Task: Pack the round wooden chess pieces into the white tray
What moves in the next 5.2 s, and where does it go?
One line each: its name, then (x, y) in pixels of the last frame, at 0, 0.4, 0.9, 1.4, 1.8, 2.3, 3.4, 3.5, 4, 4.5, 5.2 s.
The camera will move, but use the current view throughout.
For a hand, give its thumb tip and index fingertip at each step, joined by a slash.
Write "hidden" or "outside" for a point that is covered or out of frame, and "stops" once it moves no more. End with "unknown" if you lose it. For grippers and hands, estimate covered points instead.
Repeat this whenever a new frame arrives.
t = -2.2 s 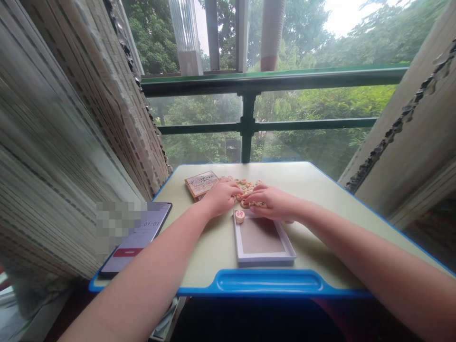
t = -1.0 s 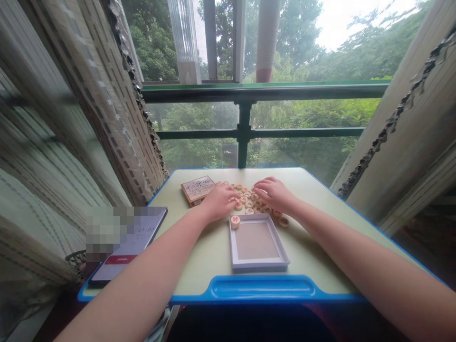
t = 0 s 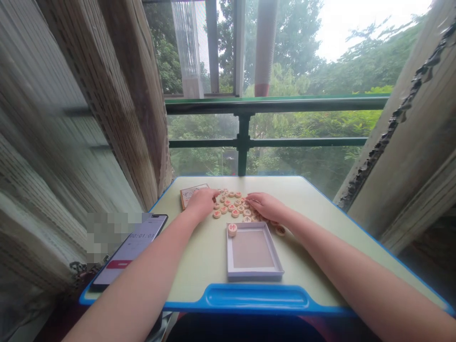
left hand: (211, 200)/(219, 196) (206, 200)/(214, 196) (232, 206)/(237, 208) (226, 207)/(236, 208) (224, 209)/(237, 211) (224, 210)/(237, 208) (224, 208)/(235, 208) (224, 208)/(235, 209) (227, 205)/(233, 199) (219, 203)/(230, 193) (215, 207)/(220, 208)
right hand: (250, 200)/(245, 202) (261, 197)/(255, 196) (272, 210)/(272, 215) (280, 202)/(273, 203) (279, 207)/(263, 201) (270, 207)/(263, 204) (274, 210)/(268, 209) (275, 214)/(268, 209) (272, 210)/(262, 199) (267, 212)/(259, 204) (265, 203)/(265, 206)

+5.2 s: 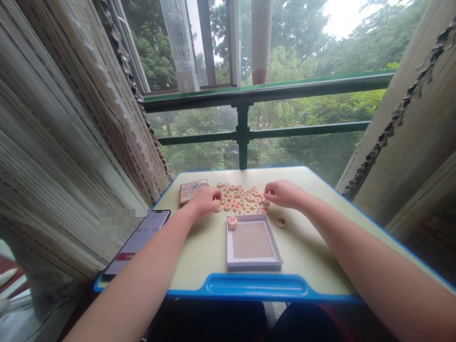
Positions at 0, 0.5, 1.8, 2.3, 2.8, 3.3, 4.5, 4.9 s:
left hand: (215, 201)/(220, 201) (216, 208)/(225, 202) (216, 199)/(228, 192) (220, 196)/(231, 185) (225, 197)/(230, 197) (230, 200)/(231, 200) (233, 194)/(227, 177) (235, 200)/(232, 181)
right hand: (266, 195)/(266, 198) (268, 199)/(270, 200) (258, 193)/(253, 196) (260, 189)/(257, 188) (257, 190)/(257, 194) (258, 189)/(258, 192) (241, 201)/(234, 188) (238, 204)/(235, 198)

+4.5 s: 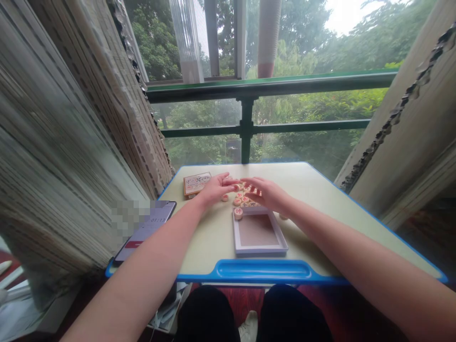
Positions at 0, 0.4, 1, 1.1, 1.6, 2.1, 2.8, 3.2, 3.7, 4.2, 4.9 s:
round wooden chess piece with red character: hidden hidden (252, 210) (252, 211) (258, 205) (257, 202) (256, 200) (249, 211) (246, 217) stops
left hand: (239, 187)/(232, 170) (242, 192)/(238, 174) (237, 192)/(233, 194) (237, 195)/(233, 197) (240, 206)/(237, 208) (238, 210)/(238, 210) (238, 205)/(235, 207) (238, 200)/(234, 203) (239, 200)/(233, 204) (241, 202)/(233, 205) (239, 209)/(242, 205)
right hand: (247, 193)/(240, 181) (245, 196)/(241, 190) (256, 215)/(257, 213) (255, 215)/(256, 213) (257, 209)/(259, 210) (256, 207)/(260, 208) (255, 202)/(261, 203) (252, 215)/(256, 212) (254, 218)/(255, 217) (247, 218)/(254, 217) (247, 218)/(249, 215)

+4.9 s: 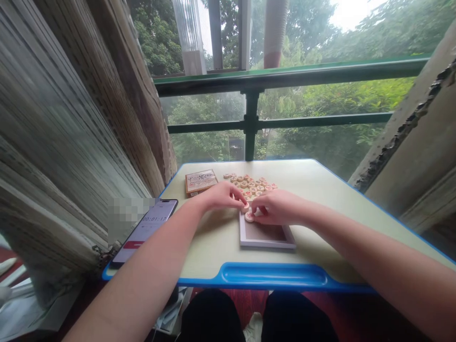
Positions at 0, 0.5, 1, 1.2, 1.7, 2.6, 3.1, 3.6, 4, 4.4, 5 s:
round wooden chess piece with red character: hidden hidden hidden hidden hidden hidden hidden (257, 191) (257, 192) (260, 190) (246, 216)
left hand: (245, 208)/(247, 204) (246, 207)/(247, 202) (246, 205)/(248, 200) (245, 202)/(248, 200) (241, 193)/(242, 195) (229, 190)/(234, 190) (228, 194)/(233, 194) (239, 195)/(237, 196) stops
right hand: (254, 218)/(255, 215) (248, 216)/(251, 214) (248, 218)/(247, 217) (247, 218)/(247, 216) (257, 200)/(262, 203) (254, 197)/(251, 197) (255, 194)/(253, 199) (256, 194)/(254, 195) (262, 193)/(254, 194) (259, 192)/(257, 191) (248, 218)/(243, 216)

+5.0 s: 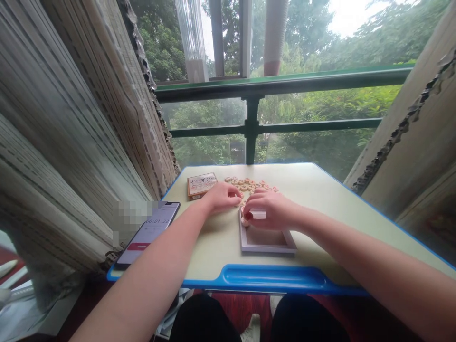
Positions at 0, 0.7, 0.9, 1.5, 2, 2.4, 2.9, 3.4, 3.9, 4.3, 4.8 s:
round wooden chess piece with red character: hidden hidden hidden hidden hidden hidden (278, 183) (262, 221) (260, 230) (255, 231) (249, 232)
left hand: (239, 200)/(241, 200) (239, 202)/(240, 202) (238, 202)/(240, 204) (238, 201)/(239, 202) (233, 193)/(231, 200) (232, 192)/(230, 199) (230, 191)/(227, 197) (230, 191)/(228, 197) stops
right hand: (249, 220)/(244, 219) (249, 221)/(244, 218) (247, 223)/(245, 221) (263, 184)/(259, 172) (282, 171)/(276, 168) (277, 185)/(275, 185) (274, 183)/(275, 181) (261, 226)/(261, 223) (267, 234)/(264, 230) (257, 238)/(259, 233) (256, 237)/(259, 233)

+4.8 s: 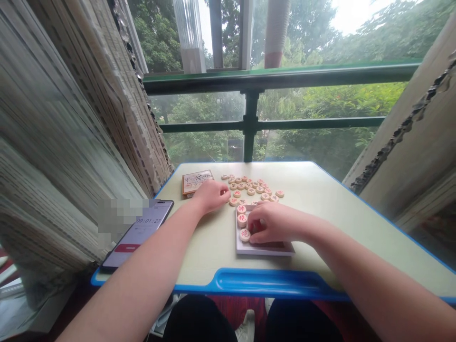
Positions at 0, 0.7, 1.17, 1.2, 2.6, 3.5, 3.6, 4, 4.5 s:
left hand: (229, 192)/(227, 196) (229, 192)/(227, 198) (228, 187)/(226, 195) (227, 187)/(226, 195) (233, 200)/(233, 197) (234, 199)/(234, 195) (231, 199)/(234, 191) (222, 201)/(234, 192) (227, 197)/(233, 191)
right hand: (252, 238)/(255, 234) (250, 235)/(257, 230) (249, 232)/(255, 228) (249, 232)/(255, 227) (260, 205)/(255, 206) (283, 187)/(275, 187) (283, 189)/(277, 188) (288, 195)/(283, 190) (280, 191)/(280, 192)

